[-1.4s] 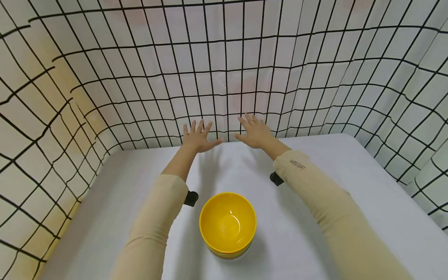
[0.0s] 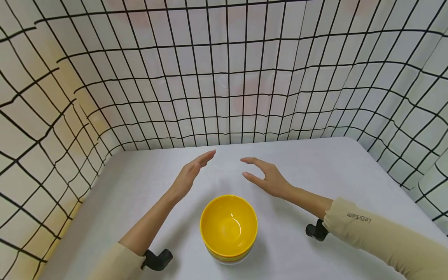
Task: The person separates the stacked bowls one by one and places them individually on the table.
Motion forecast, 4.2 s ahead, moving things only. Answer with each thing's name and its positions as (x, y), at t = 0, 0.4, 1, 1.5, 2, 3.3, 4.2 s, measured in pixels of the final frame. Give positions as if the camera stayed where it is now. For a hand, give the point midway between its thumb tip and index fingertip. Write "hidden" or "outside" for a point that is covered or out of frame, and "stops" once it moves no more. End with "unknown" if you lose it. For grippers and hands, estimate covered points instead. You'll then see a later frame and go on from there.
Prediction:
yellow bowl: (229, 226) (229, 226) (229, 226) (229, 226) (229, 226) (229, 226) (239, 200)
left hand: (212, 156) (210, 172) (218, 215) (221, 223) (222, 225) (220, 222) (225, 223)
right hand: (245, 167) (246, 180) (244, 197) (241, 210) (240, 223) (234, 225) (244, 200)

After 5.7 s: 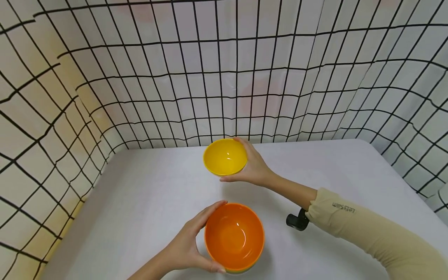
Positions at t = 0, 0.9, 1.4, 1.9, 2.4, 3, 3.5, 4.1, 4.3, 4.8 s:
yellow bowl: (225, 158) (210, 164) (205, 168) stops
right hand: (230, 157) (216, 162) (212, 165) (214, 168) (222, 169) (236, 173) (240, 187) (241, 205) (241, 207) (242, 225)

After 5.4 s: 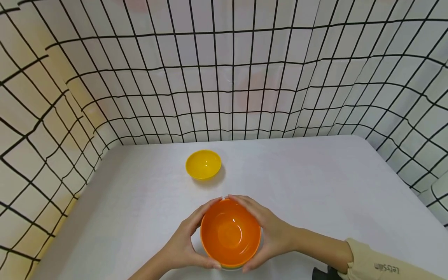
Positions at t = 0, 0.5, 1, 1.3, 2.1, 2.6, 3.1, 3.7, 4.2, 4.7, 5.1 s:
dark orange bowl: (230, 233) (230, 233) (230, 232) (230, 231) (234, 228) (238, 226) (240, 221) (244, 213) (252, 195) (255, 180) (255, 169)
right hand: (239, 229) (238, 229) (237, 228) (238, 228) (241, 225) (245, 223) (247, 218) (250, 212) (258, 194) (261, 180) (260, 168)

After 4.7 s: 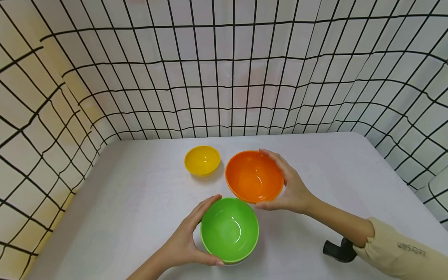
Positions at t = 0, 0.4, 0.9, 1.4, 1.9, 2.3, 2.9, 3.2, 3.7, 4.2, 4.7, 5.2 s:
dark orange bowl: (254, 177) (253, 166) (247, 157) stops
right hand: (260, 177) (258, 165) (252, 157) (251, 157) (250, 158) (250, 157) (251, 159) (254, 159) (258, 157) (254, 161) (249, 169) (243, 192)

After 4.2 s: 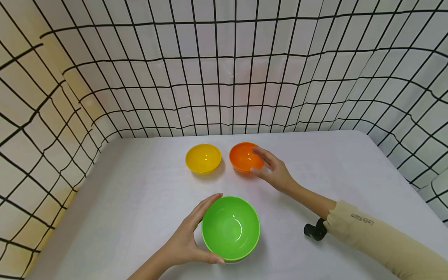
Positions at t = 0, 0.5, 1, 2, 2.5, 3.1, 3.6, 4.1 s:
right hand: (255, 159) (250, 168) (244, 191) (239, 218) (236, 226) (235, 226) unknown

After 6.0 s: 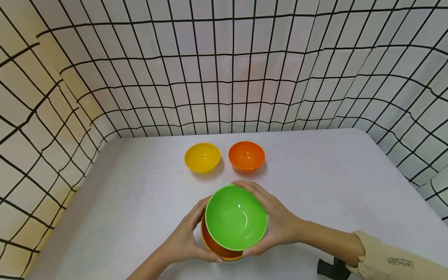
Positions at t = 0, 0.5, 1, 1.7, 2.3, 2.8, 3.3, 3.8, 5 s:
green bowl: (237, 218) (242, 210) (249, 202) (255, 186) (272, 176) (291, 164) (295, 161) (290, 156) (287, 155)
right hand: (241, 214) (247, 207) (254, 200) (260, 186) (276, 176) (296, 164) (300, 161) (295, 155) (291, 153)

